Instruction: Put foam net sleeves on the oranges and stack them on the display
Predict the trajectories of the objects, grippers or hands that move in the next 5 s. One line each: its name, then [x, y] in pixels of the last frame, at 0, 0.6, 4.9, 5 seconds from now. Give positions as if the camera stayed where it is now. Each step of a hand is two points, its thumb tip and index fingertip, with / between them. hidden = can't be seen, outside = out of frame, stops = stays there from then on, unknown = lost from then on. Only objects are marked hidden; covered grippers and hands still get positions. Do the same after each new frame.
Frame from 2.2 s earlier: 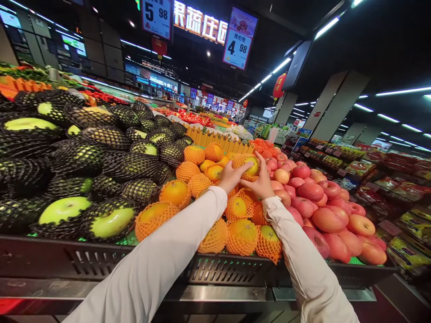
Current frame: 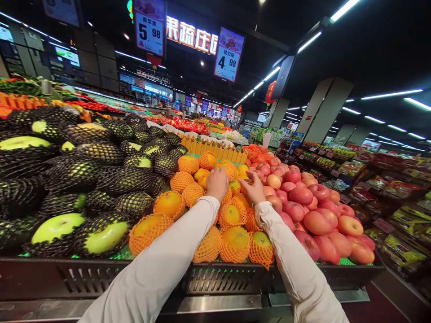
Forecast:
bunch of orange foam net sleeves: hidden hidden [71, 137] [113, 138]
left hand: [228, 178]/[223, 174] [233, 188]/[226, 183] [32, 124]/[98, 132] [81, 127]/[128, 133]
right hand: [238, 179]/[245, 173] [232, 190]/[231, 191] [232, 194]/[232, 190] [232, 194]/[232, 190]

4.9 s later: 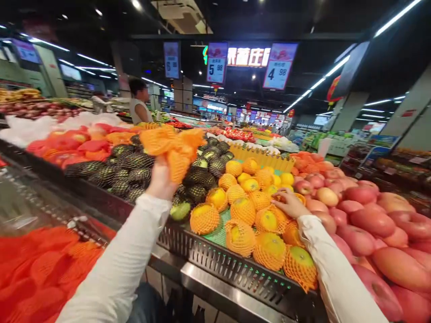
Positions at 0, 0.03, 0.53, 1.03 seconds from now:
bunch of orange foam net sleeves: [172, 146] [190, 146] [266, 183] [259, 178]
left hand: [160, 140]/[183, 143] [177, 140]/[197, 143] [259, 190]/[259, 183] [260, 188]/[258, 180]
right hand: [271, 201]/[271, 197] [271, 201]/[272, 197] [266, 201]/[275, 179] [289, 185]/[291, 183]

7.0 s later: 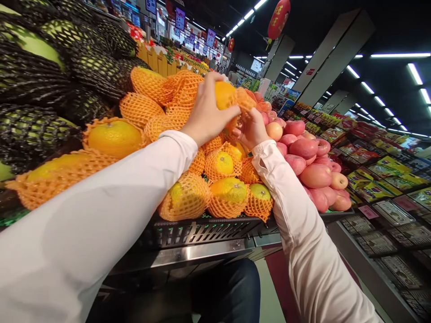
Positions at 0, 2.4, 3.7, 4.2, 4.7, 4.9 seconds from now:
orange: [224, 95] [222, 107] [232, 112] [230, 111] [239, 109] [241, 103]
orange foam net sleeve: [244, 101] [217, 107] [223, 110] [225, 115] [234, 110] [239, 104]
left hand: [236, 111]/[222, 86] [216, 77]/[204, 88] [213, 95]/[209, 98] [218, 91]/[211, 95] [224, 99]/[223, 95] [231, 96]/[224, 103]
right hand: [240, 93]/[227, 109] [221, 120]/[216, 91] [222, 117]/[232, 104] [240, 98]/[236, 109] [255, 98]/[243, 105] [256, 96]/[241, 104]

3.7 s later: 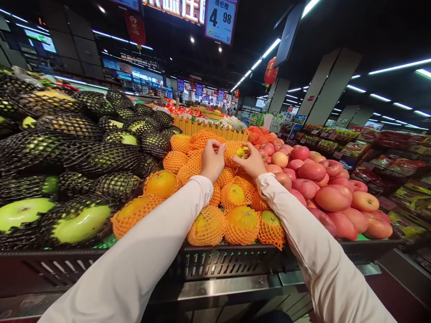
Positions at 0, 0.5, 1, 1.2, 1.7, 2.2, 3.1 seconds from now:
orange: [238, 153] [237, 152] [244, 150] [244, 146] [242, 146] hidden hidden
orange foam net sleeve: [232, 153] [233, 156] [240, 151] [243, 147] [240, 146] hidden hidden
left hand: [223, 144]/[220, 147] [227, 142]/[222, 146] [231, 146]/[230, 144] [236, 143]/[232, 147] [234, 145]/[232, 144] [228, 148]/[230, 145] [226, 155]/[227, 152]
right hand: [231, 158]/[238, 146] [243, 143]/[242, 149] [255, 140]/[247, 145] [255, 139]/[245, 145] [237, 146]/[245, 139] [251, 143]/[256, 142] [230, 154]/[234, 145]

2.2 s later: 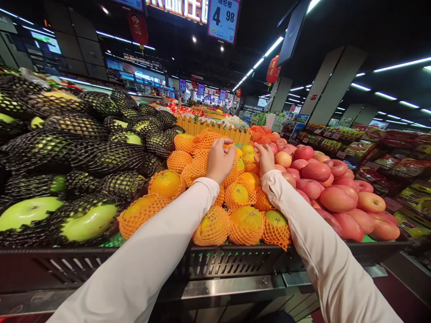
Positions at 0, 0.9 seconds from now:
right hand: [255, 143]/[260, 141] [233, 154]/[237, 145]

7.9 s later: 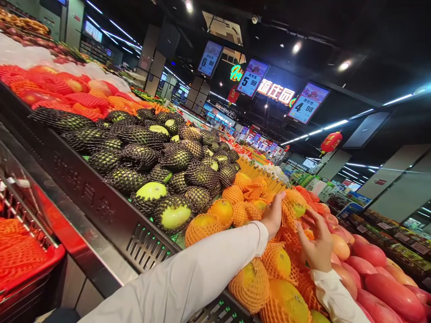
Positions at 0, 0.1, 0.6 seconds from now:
orange: [294, 205] [303, 216] [290, 205]
orange foam net sleeve: [290, 212] [297, 218] [292, 208]
left hand: [284, 193]/[291, 202] [296, 202]/[297, 210] [289, 199]/[281, 199]
right hand: [294, 223]/[304, 210] [292, 225]/[304, 209] [290, 226]/[318, 205]

